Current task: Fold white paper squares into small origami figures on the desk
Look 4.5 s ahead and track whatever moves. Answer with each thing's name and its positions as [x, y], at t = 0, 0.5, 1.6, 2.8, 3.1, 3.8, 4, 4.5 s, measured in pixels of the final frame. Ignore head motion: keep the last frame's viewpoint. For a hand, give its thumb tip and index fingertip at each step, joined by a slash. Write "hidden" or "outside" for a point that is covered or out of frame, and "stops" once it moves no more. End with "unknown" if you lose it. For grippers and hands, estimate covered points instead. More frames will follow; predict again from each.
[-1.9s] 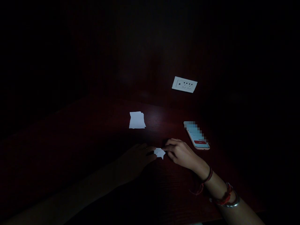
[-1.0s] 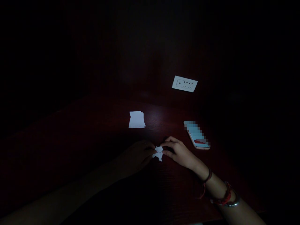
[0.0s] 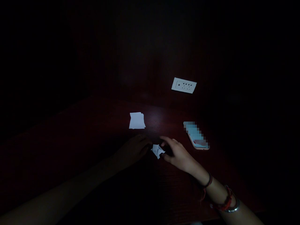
small white origami figure: [158, 151] [159, 147] [173, 126] [178, 110] stops
left hand: [148, 147]/[153, 144] [149, 148]/[154, 145] [156, 129]/[159, 128] [171, 114]/[170, 111] [170, 114]/[169, 111] [134, 119]/[138, 117] [123, 125]/[127, 120] [125, 129]/[130, 124]
right hand: [163, 155]/[160, 138] [162, 153]/[159, 135] [176, 130]/[172, 116] [179, 109]/[178, 107] unknown

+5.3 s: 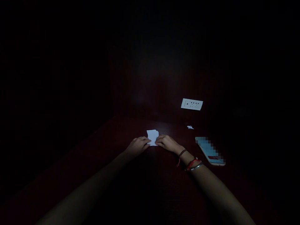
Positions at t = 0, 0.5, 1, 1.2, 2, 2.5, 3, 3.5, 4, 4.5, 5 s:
white paper sheet: hidden hidden [152, 138] [152, 138] [155, 135] [157, 137] [159, 134] [158, 136] [166, 150] [173, 158] [172, 157]
left hand: [149, 144]/[152, 142] [148, 145]/[151, 142] [150, 143]/[152, 143] [150, 144]/[152, 142] [151, 142]/[152, 133] [153, 143]/[153, 133] [152, 145]/[153, 135] [152, 142]/[151, 130] [159, 150]/[161, 150] [162, 162]/[166, 160] [162, 161]/[166, 156]
right hand: [157, 144]/[155, 145] [158, 145]/[158, 148] [156, 146]/[154, 144] [156, 144]/[155, 145] [161, 136]/[159, 137] [159, 137]/[161, 137] [164, 132]/[165, 133] [165, 133]/[167, 133] [177, 151]/[177, 151] [183, 161]/[178, 160] [181, 163]/[177, 156]

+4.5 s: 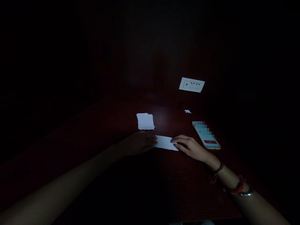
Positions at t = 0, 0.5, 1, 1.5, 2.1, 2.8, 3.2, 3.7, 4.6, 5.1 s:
white paper sheet: [165, 142] [165, 141] [166, 143] [171, 150] [171, 149] [174, 152] [177, 154] stops
left hand: [153, 147]/[158, 144] [154, 145]/[158, 140] [154, 136]/[160, 134] [158, 152]/[162, 145] [157, 156]/[164, 149] [159, 157]/[166, 150] [160, 156]/[167, 148] [161, 154]/[166, 146] stops
right hand: [178, 146]/[171, 144] [176, 148]/[171, 140] [179, 145]/[175, 134] [179, 145]/[181, 146] [175, 140]/[172, 134] [174, 142]/[171, 140] [175, 146]/[168, 144] [174, 148]/[167, 144] [173, 150]/[168, 146] [173, 151]/[167, 147]

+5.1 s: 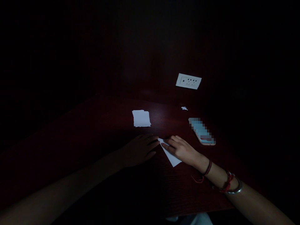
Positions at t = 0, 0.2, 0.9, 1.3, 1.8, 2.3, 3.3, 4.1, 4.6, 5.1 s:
white paper sheet: [171, 154] [171, 155] [171, 154] [172, 155] [172, 155] [169, 152] [170, 153] [169, 156] [164, 153] [169, 155]
left hand: [155, 153]/[161, 143] [156, 153]/[161, 143] [155, 152]/[161, 144] [155, 153]/[161, 144] [156, 153]/[162, 144] [152, 152]/[159, 143] [156, 147]/[159, 143] [158, 140]/[160, 142] [151, 139]/[152, 142] [146, 136]/[148, 138]
right hand: [168, 149]/[163, 145] [168, 149]/[162, 145] [171, 147]/[164, 147] [171, 147]/[164, 146] [171, 147]/[163, 144] [176, 147]/[173, 148] [170, 143]/[168, 143] [165, 142]/[163, 143] [169, 141]/[166, 138] [170, 143]/[168, 145]

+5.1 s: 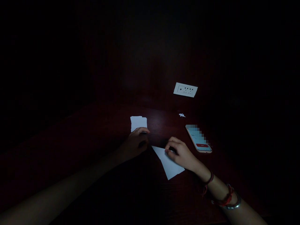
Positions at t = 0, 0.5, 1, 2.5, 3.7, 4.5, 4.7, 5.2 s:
white paper sheet: [168, 162] [169, 159] [163, 158] [165, 154] [159, 155] stops
left hand: [146, 143]/[148, 145] [152, 146]/[155, 144] [156, 160]/[164, 152] [150, 163]/[160, 159] [152, 161]/[159, 154] [152, 160]/[159, 152] stops
right hand: [169, 150]/[167, 153] [170, 149]/[169, 151] [168, 151]/[168, 147] [173, 148]/[172, 138] [171, 157]/[162, 156] [172, 158]/[161, 157] [173, 158]/[161, 157] [175, 155]/[163, 157]

